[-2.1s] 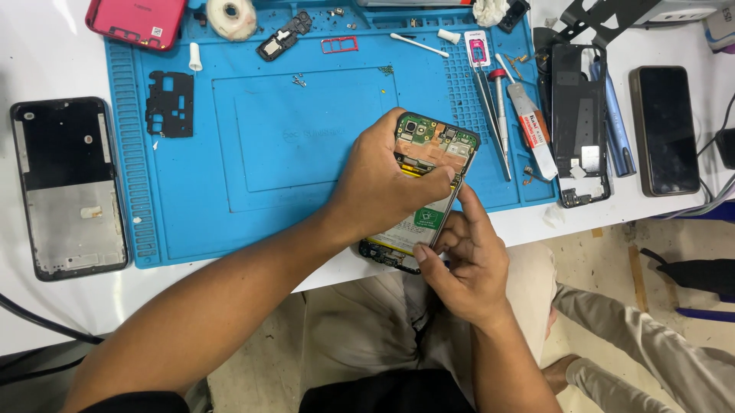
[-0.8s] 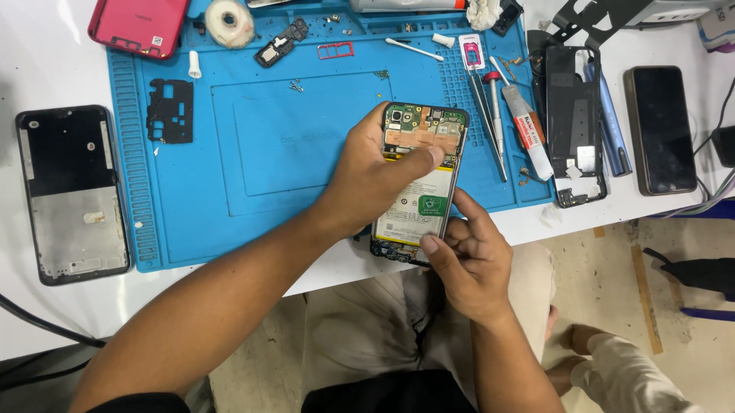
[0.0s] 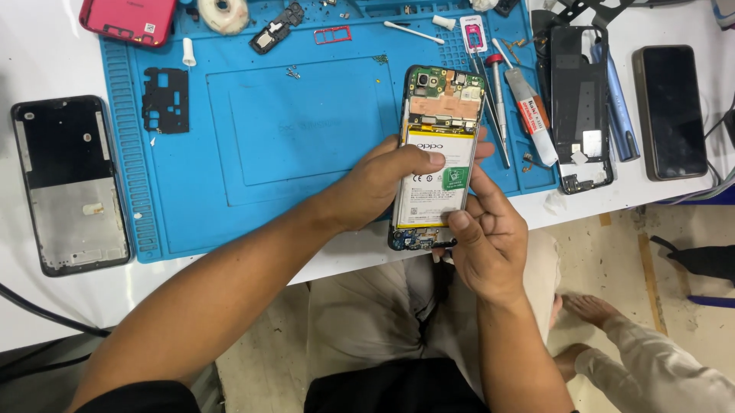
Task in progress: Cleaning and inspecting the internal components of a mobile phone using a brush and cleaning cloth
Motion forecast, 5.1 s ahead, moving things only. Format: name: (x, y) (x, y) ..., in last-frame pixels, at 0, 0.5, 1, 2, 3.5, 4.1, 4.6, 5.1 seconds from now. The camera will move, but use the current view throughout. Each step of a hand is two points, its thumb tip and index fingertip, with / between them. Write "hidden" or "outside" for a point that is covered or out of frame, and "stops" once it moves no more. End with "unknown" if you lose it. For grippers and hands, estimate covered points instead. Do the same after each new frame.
opened Oppo phone with exposed battery: (435, 159) (393, 115) (369, 93) (365, 92) (378, 101) (380, 102) (384, 99) (378, 101)
left hand: (449, 156)/(487, 150) (379, 101)/(443, 75) (343, 75)/(415, 41) (342, 73)/(406, 48) (351, 83)/(430, 57) (359, 84)/(430, 58) (361, 83)/(430, 60) (354, 83)/(429, 57)
right hand: (458, 214)/(467, 162) (453, 221)/(459, 169) (431, 231)/(442, 190) (425, 231)/(433, 196) (431, 227)/(440, 199) (428, 224)/(429, 213) (426, 224)/(426, 215) (425, 225)/(424, 217)

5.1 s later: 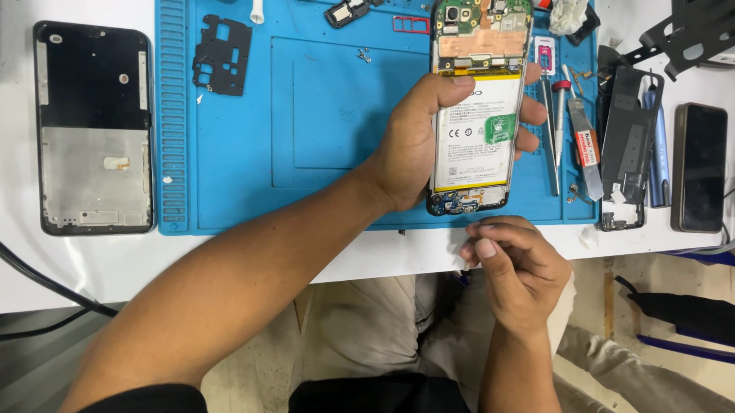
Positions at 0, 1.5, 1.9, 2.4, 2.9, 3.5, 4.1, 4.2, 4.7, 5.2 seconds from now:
opened Oppo phone with exposed battery: (477, 106) (465, 123) (466, 126) (457, 104) (458, 105) (454, 100) (460, 107) (460, 108) (471, 119) (474, 119)
yellow-handled cleaning brush: hidden hidden hidden (667, 96) (482, 230) (512, 219) (464, 238) (462, 237) (492, 230) (492, 228)
left hand: (466, 82)/(539, 70) (459, 95)/(515, 78) (464, 99)/(520, 84) (446, 76)/(511, 69) (450, 81)/(514, 71) (444, 75)/(510, 63) (451, 81)/(516, 72) (454, 84)/(518, 74) (469, 90)/(531, 96) (472, 93)/(534, 97)

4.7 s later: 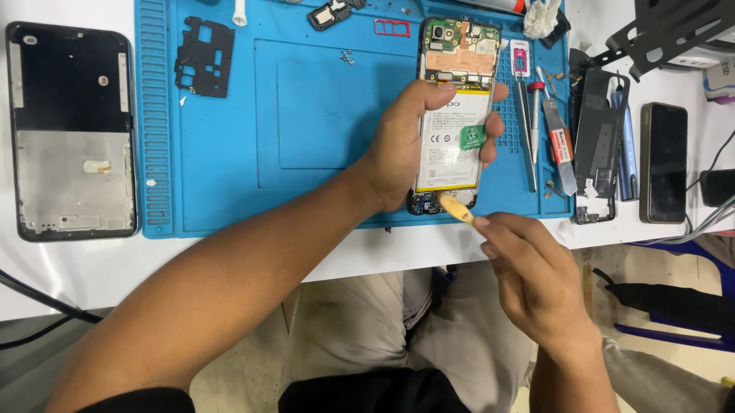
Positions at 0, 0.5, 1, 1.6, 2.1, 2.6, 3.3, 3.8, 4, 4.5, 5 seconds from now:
opened Oppo phone with exposed battery: (454, 118) (456, 118) (453, 117) (459, 119) (456, 115) (449, 110) (436, 102) stops
yellow-handled cleaning brush: (477, 225) (476, 222) (488, 220) (476, 219) (480, 215) (477, 213) (471, 218) (433, 225) (439, 224) (465, 221) (458, 219)
left hand: (451, 90)/(510, 95) (454, 93)/(513, 96) (450, 89)/(508, 94) (457, 90)/(511, 98) (456, 88)/(509, 93) (446, 83)/(502, 86) (433, 75)/(489, 72) stops
right hand: (496, 244)/(484, 224) (499, 239)/(479, 222) (503, 237)/(493, 219) (491, 239)/(479, 216) (493, 236)/(485, 214) (484, 236)/(480, 213) (478, 241)/(476, 216) (447, 250)/(437, 224) (455, 247)/(447, 221) (473, 247)/(470, 221) (468, 241)/(464, 217)

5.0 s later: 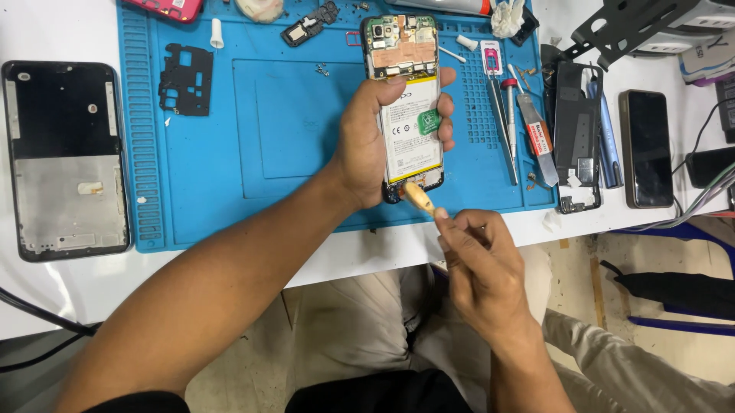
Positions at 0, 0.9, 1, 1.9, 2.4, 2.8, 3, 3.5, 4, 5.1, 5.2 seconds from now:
yellow-handled cleaning brush: (438, 217) (413, 224) (414, 225) (428, 213) (434, 217) (427, 220) (457, 211) (452, 208) (427, 227) (454, 209) (426, 220)
right hand: (449, 238)/(441, 214) (431, 247)/(418, 223) (431, 249)/(418, 223) (441, 236)/(433, 208) (445, 241)/(438, 217) (441, 241)/(434, 215) (460, 234)/(462, 205) (457, 231)/(458, 202) (446, 256)/(433, 223) (462, 238)/(458, 204) (436, 248)/(430, 214)

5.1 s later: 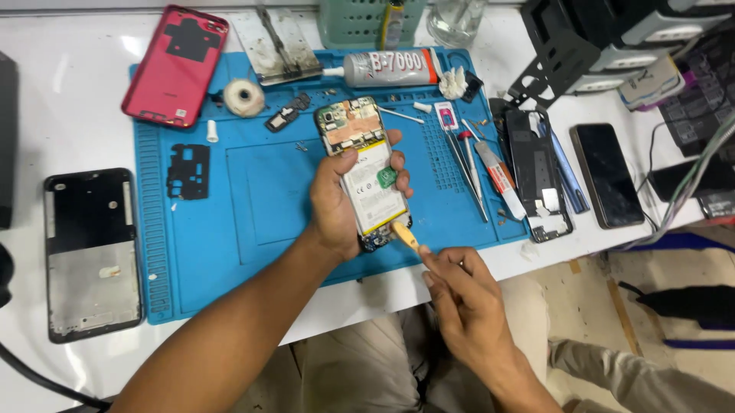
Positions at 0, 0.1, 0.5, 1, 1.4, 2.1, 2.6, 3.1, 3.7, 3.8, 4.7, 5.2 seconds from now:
opened Oppo phone with exposed battery: (366, 174) (364, 174) (368, 174) (381, 181) (377, 181) (382, 178) (380, 179) (384, 181) (374, 170) (372, 168) (361, 164) (368, 166)
yellow-handled cleaning brush: (421, 254) (398, 266) (398, 264) (399, 262) (405, 261) (415, 267) (411, 266) (410, 266) (417, 259) (410, 260) (394, 261) (393, 268)
left hand: (352, 156)/(398, 136) (352, 153)/(397, 135) (355, 157)/(397, 135) (371, 158)/(413, 146) (363, 161)/(406, 141) (367, 160)/(407, 142) (363, 157)/(402, 139) (362, 144)/(409, 146) (352, 135)/(409, 133) (349, 136)/(407, 133) (332, 130)/(389, 121) (339, 133)/(397, 125)
right hand: (433, 279)/(424, 248) (411, 290)/(400, 261) (409, 291)/(399, 261) (407, 289)/(402, 257) (410, 286)/(408, 257) (413, 297)/(416, 252) (416, 299)/(409, 250) (415, 296)/(408, 252) (427, 291)/(421, 250) (420, 294)/(414, 254) (403, 293)/(395, 256) (398, 303)/(397, 264)

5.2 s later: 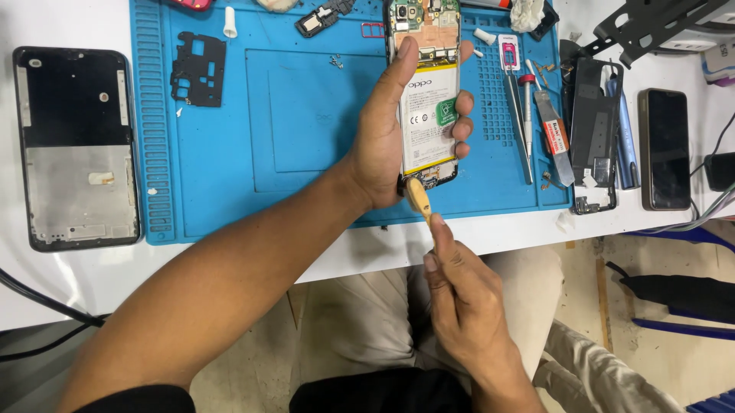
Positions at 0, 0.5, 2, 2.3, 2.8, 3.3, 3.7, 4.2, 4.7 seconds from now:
yellow-handled cleaning brush: (432, 224) (436, 224) (435, 222) (426, 224) (450, 216) (440, 218) (453, 211) (432, 227) (442, 222)
right hand: (431, 262)/(439, 220) (437, 263)/(442, 222) (437, 261)/(443, 216) (429, 261)/(435, 219) (448, 253)/(456, 209) (442, 254)/(449, 210) (450, 248)/(463, 204) (431, 264)/(439, 221) (440, 263)/(450, 217)

